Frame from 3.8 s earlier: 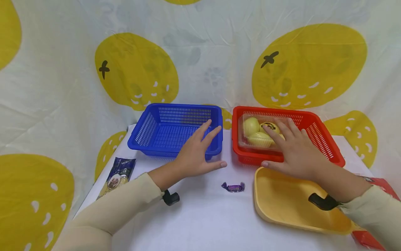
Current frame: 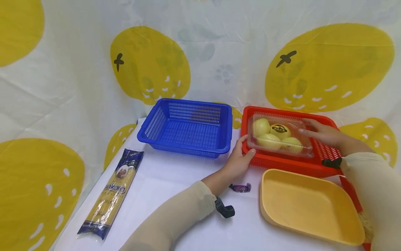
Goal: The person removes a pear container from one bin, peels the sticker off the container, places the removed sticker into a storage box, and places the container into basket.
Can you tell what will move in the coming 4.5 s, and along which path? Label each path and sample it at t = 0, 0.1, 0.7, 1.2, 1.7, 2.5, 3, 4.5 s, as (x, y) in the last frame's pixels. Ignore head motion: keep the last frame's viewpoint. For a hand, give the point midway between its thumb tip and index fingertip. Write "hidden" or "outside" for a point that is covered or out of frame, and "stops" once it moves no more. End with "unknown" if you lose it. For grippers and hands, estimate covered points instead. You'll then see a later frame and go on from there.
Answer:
clear plastic container of pears: (279, 135) (279, 135) (280, 135) (282, 133) (284, 133) (287, 126) (290, 123) (280, 143)
black and yellow label sticker: (279, 128) (279, 128) (280, 128) (279, 126) (280, 127) (285, 119) (288, 115) (275, 134)
left hand: (256, 142) (257, 141) (257, 141) (257, 141) (257, 141) (260, 135) (258, 129) (233, 148)
right hand: (308, 126) (307, 128) (307, 125) (307, 124) (308, 125) (313, 119) (319, 118) (314, 139)

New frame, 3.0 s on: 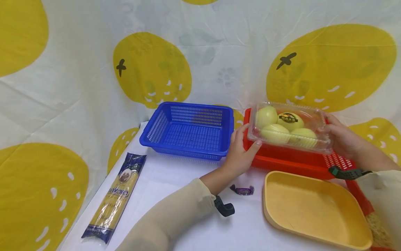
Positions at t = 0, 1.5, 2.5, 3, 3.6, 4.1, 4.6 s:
clear plastic container of pears: (289, 128) (276, 148) (237, 162) (216, 171) (193, 178) (184, 184) (181, 186)
black and yellow label sticker: (289, 118) (275, 137) (237, 151) (215, 161) (193, 168) (184, 176) (181, 177)
left hand: (260, 132) (234, 151) (198, 165) (176, 173) (155, 179) (148, 182) (148, 185)
right hand: (321, 119) (316, 141) (277, 152) (254, 161) (229, 169) (218, 176) (213, 177)

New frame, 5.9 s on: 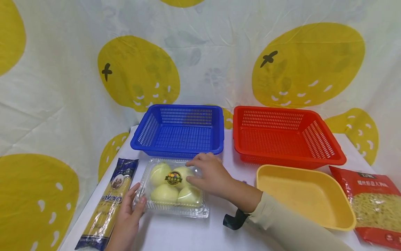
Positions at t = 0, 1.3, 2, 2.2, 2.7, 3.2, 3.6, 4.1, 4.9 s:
black and yellow label sticker: (174, 178) (172, 178) (176, 173) (180, 174) (198, 172) (231, 174) (253, 180) (283, 196) (284, 200)
right hand: (190, 173) (175, 175) (180, 167) (184, 167) (205, 165) (239, 168) (260, 173) (291, 190) (290, 196)

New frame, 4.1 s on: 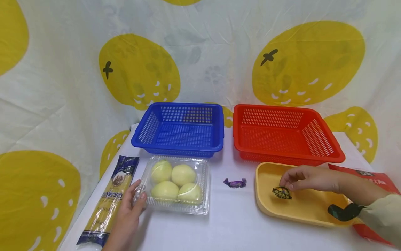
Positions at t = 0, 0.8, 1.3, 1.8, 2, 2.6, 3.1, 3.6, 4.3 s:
left hand: (145, 186) (143, 185) (138, 175) (133, 158) (134, 152) (138, 139) (140, 136) stops
right hand: (290, 187) (289, 193) (277, 190) (253, 186) (243, 185) (218, 177) (208, 173) (204, 168) (206, 167)

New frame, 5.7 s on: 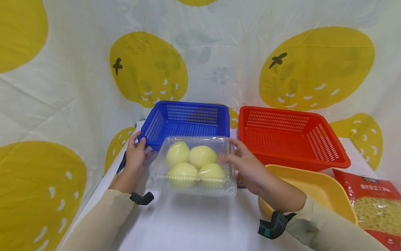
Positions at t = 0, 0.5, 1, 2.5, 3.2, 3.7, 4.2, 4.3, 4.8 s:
clear plastic container of pears: (194, 165) (194, 141) (192, 124) (184, 123) (180, 122) (179, 123) stops
right hand: (227, 148) (228, 126) (224, 112) (209, 111) (205, 112) (205, 113) (206, 117) stops

